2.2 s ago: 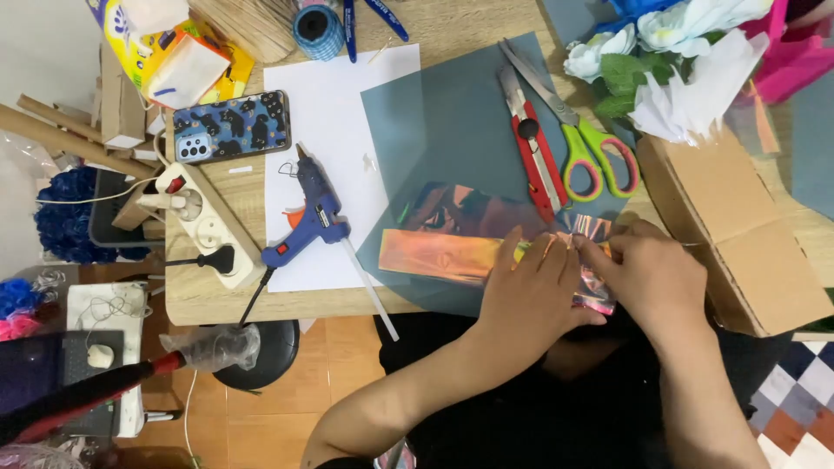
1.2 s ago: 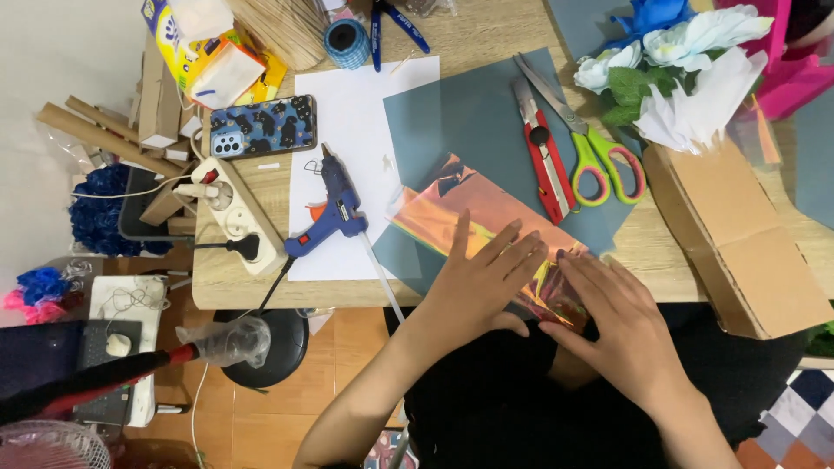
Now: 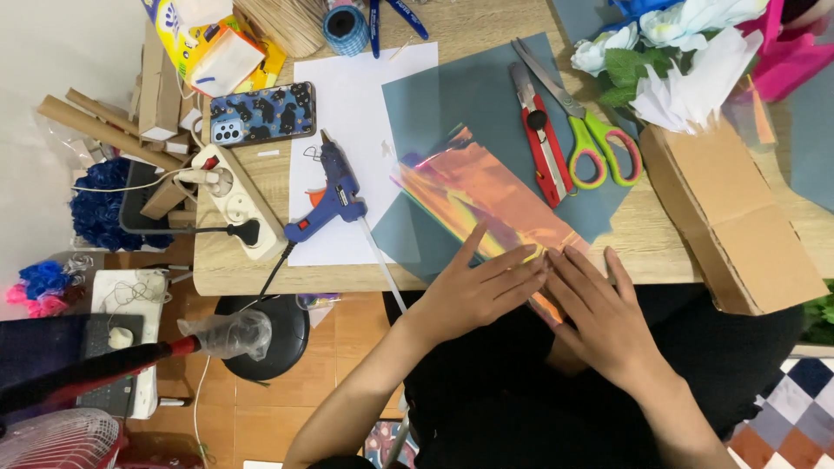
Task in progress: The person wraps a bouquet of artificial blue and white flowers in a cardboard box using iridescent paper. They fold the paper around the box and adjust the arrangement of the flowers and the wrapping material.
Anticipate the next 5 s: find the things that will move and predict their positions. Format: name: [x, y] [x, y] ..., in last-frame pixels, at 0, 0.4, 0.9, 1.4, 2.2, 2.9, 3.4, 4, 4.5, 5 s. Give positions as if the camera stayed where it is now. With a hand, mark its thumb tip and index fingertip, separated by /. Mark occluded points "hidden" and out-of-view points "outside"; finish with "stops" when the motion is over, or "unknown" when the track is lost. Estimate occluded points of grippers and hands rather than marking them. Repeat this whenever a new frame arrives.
folded iridescent film sheet: [495, 219] [488, 240] [521, 259] [505, 230] [588, 204] [611, 178] [610, 194] [636, 195] [613, 199] [620, 199]
blue and white flower bouquet in cardboard box: [688, 111] [688, 111] [690, 119] [659, 286] [699, 367] [676, 363] [679, 375] [681, 389] [679, 391] [678, 382]
left hand: [520, 277]/[544, 273] [505, 333]/[519, 313] [548, 354]/[521, 304] [530, 330]/[499, 276] [596, 331]/[582, 279] [597, 328]/[593, 267] [606, 352]/[605, 295] [570, 342]/[598, 310] [583, 368]/[598, 343] [596, 378]/[603, 350]
right hand: [551, 316]/[542, 271] [536, 333]/[529, 302] [697, 228]/[763, 169] [593, 390]/[665, 319] [625, 396]/[650, 357] [614, 383]/[673, 325] [616, 391]/[675, 348] [616, 399]/[674, 369] [616, 399]/[673, 371] [616, 395]/[671, 364]

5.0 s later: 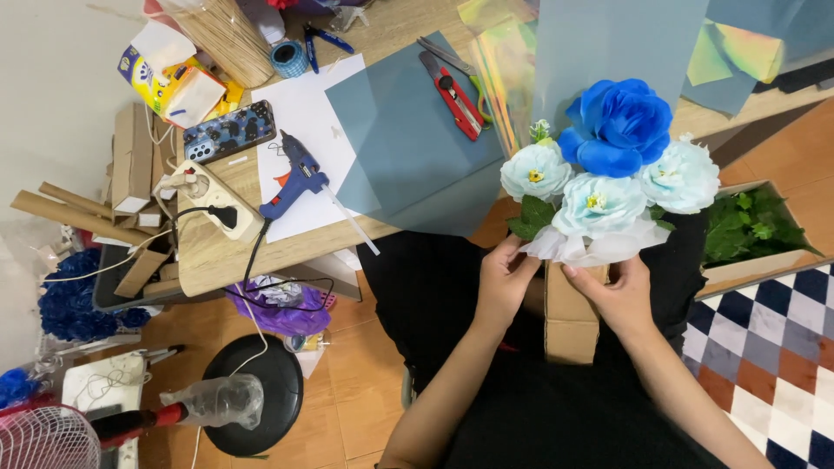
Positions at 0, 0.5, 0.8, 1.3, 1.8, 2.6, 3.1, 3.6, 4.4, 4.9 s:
blue and white flower bouquet in cardboard box: [599, 227] [596, 228] [600, 236] [592, 242] [597, 240] [600, 226] [600, 221] [610, 213] [592, 227] [595, 233]
left hand: [542, 252]/[541, 229] [535, 233]/[525, 213] [540, 233]/[533, 216] [547, 243]/[529, 220] [537, 254]/[539, 259] [544, 243]/[539, 217] [537, 236]/[533, 227] [537, 245]/[544, 241] [540, 236]/[535, 220] [531, 245]/[529, 238]
right hand: [567, 270]/[599, 231] [562, 273]/[592, 232] [559, 277]/[593, 225] [560, 283]/[592, 228] [565, 281]/[583, 242] [565, 270]/[589, 224] [564, 266]/[579, 228] [571, 260]/[582, 235] stops

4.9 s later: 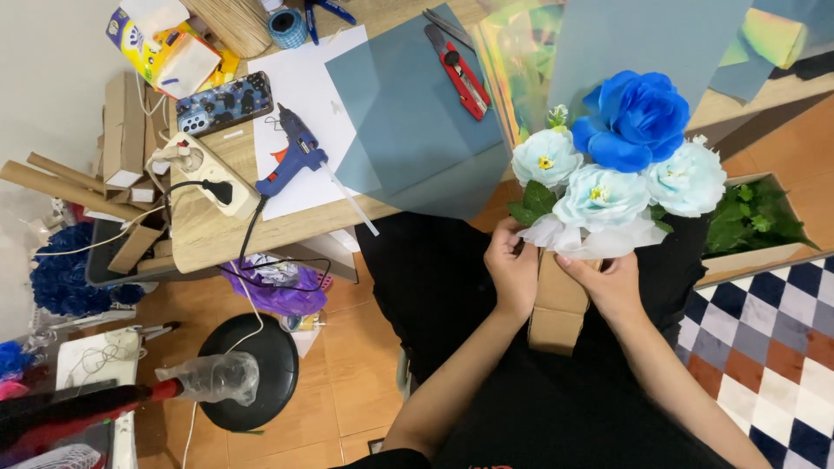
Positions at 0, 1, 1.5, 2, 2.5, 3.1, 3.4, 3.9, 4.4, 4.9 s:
folded iridescent film sheet: [519, 85] [453, 93] [427, 103] [414, 91] [415, 89] [414, 94] [420, 98] [407, 101] [423, 96] [407, 103]
blue and white flower bouquet in cardboard box: [599, 219] [629, 95] [598, 35] [579, 40] stops
left hand: [533, 230]/[532, 222] [446, 185]/[446, 177] [431, 167]/[393, 121] [459, 163]/[450, 145] [436, 141]/[438, 143] [397, 149]/[404, 143] [459, 154]/[423, 126] [394, 156]/[353, 141] [422, 150]/[419, 122] [382, 170]/[348, 146]
right hand: [557, 259]/[585, 220] [615, 133]/[626, 115] [608, 60]/[626, 14] [473, 152]/[460, 142] [468, 147]/[464, 138] [474, 147]/[455, 137] [472, 159]/[452, 144] [467, 165]/[439, 139] [475, 155]/[451, 136] [467, 155]/[440, 136]

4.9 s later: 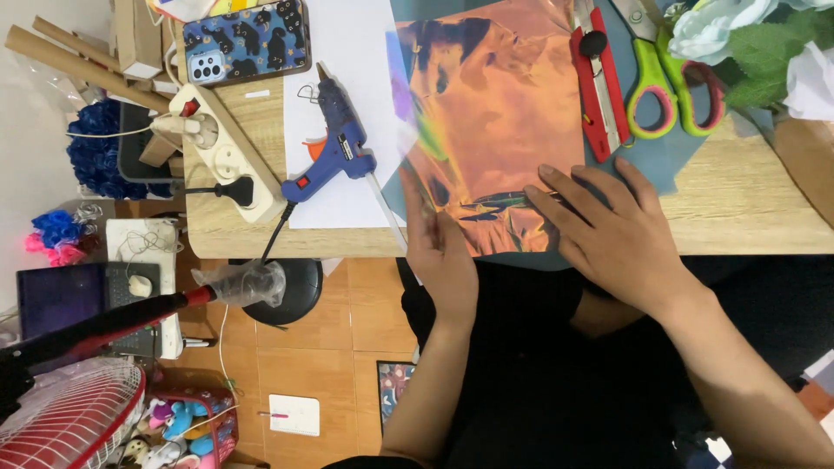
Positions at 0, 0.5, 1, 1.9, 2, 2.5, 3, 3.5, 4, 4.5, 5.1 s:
folded iridescent film sheet: [495, 128] [496, 126] [497, 132] [516, 155] [531, 161] [568, 195] [571, 193] [571, 190] [569, 190] [569, 192] [562, 187]
left hand: [440, 215]/[400, 175] [492, 211]/[482, 177] [479, 257]/[463, 237] [503, 211]/[514, 214] [516, 223]/[527, 249] [474, 242]/[506, 240] [490, 237]/[497, 219] [490, 214]/[463, 211] [487, 221]/[461, 204] [488, 223]/[461, 206] [491, 197]/[461, 177]
right hand: [560, 222]/[531, 190] [555, 229]/[534, 194] [509, 265]/[518, 187] [556, 288]/[576, 236] [583, 269]/[572, 261] [630, 302]/[630, 296] [654, 246]/[659, 225] [649, 240]/[656, 183] [643, 235]/[633, 209] [586, 239]/[607, 203] [631, 253]/[630, 222]

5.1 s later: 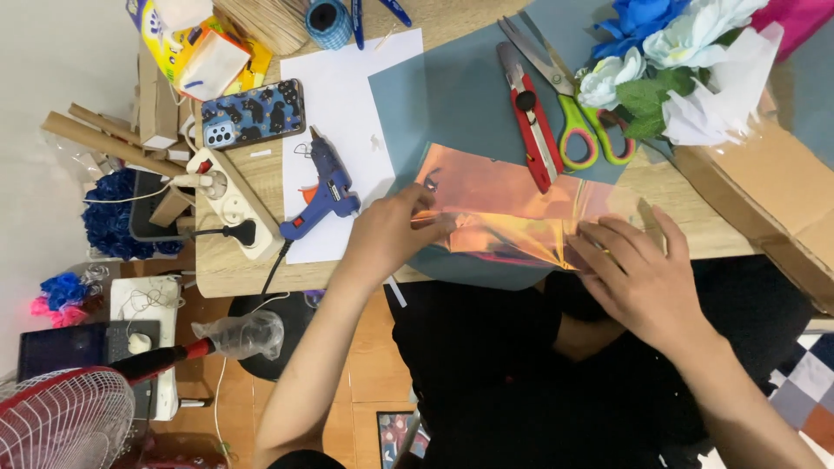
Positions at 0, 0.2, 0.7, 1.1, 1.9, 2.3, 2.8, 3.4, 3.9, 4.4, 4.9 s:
folded iridescent film sheet: [515, 211] [498, 212] [479, 249] [494, 224] [531, 183] [544, 145] [557, 150] [563, 149] [596, 150] [576, 149] [598, 154]
blue and white flower bouquet in cardboard box: [714, 120] [714, 120] [714, 120] [694, 198] [682, 288] [634, 307] [640, 307] [639, 312] [653, 295] [647, 302] [631, 319]
left hand: [456, 222]/[433, 209] [398, 264]/[374, 248] [515, 322]/[491, 286] [516, 314]/[485, 264] [528, 286]/[504, 241] [565, 276]/[540, 212] [582, 286]/[560, 216] [585, 288]/[566, 221] [588, 292]/[574, 243] [590, 310]/[593, 282] [577, 292]/[575, 270]
right hand: [580, 264]/[573, 235] [566, 272]/[566, 251] [709, 238]/[754, 190] [682, 326]/[781, 269] [620, 332]/[653, 292] [604, 323]/[640, 280] [603, 333]/[642, 289] [606, 336]/[649, 291] [603, 331]/[661, 290] [604, 337]/[643, 308] [601, 346]/[631, 310]

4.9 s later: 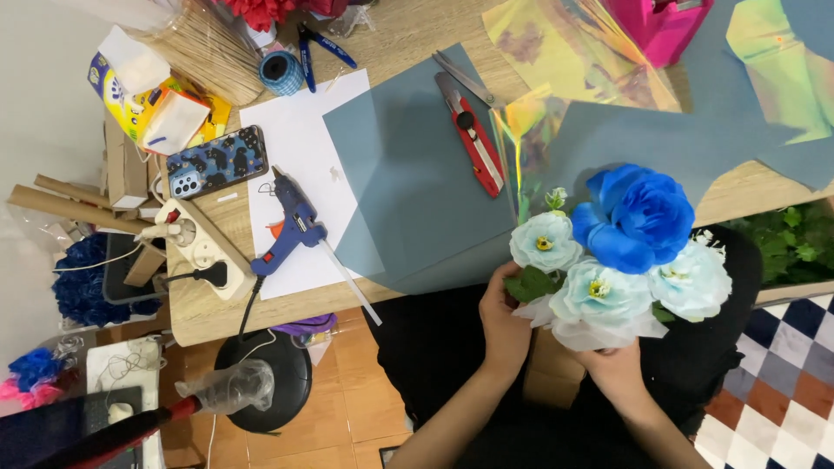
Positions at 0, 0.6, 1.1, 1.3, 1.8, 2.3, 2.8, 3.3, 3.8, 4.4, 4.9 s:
folded iridescent film sheet: [534, 156] [545, 150] [534, 156] [543, 155] [549, 151] [572, 133] [560, 133] [592, 151] [590, 157] [598, 157] [608, 154]
blue and white flower bouquet in cardboard box: [597, 306] [614, 290] [607, 299] [613, 297] [620, 284] [637, 267] [626, 263] [642, 289] [635, 290] [638, 299] [642, 308]
left hand: [538, 285]/[533, 265] [553, 283]/[539, 245] [541, 277]/[544, 267] [543, 277]/[545, 267] [546, 292]/[559, 287] [597, 324]/[567, 277] [575, 311]/[560, 274] [586, 328]/[573, 289] [583, 327]/[569, 292] [586, 330]/[573, 293] [586, 336]/[576, 300]
right hand: [573, 336]/[594, 297] [577, 328]/[594, 284] [575, 333]/[594, 286] [575, 336]/[591, 294] [577, 325]/[588, 289] [585, 322]/[607, 285] [621, 341]/[660, 340] [614, 95]/[619, 66] [605, 132]/[610, 125] [616, 117]/[646, 123] [627, 168]/[645, 143]

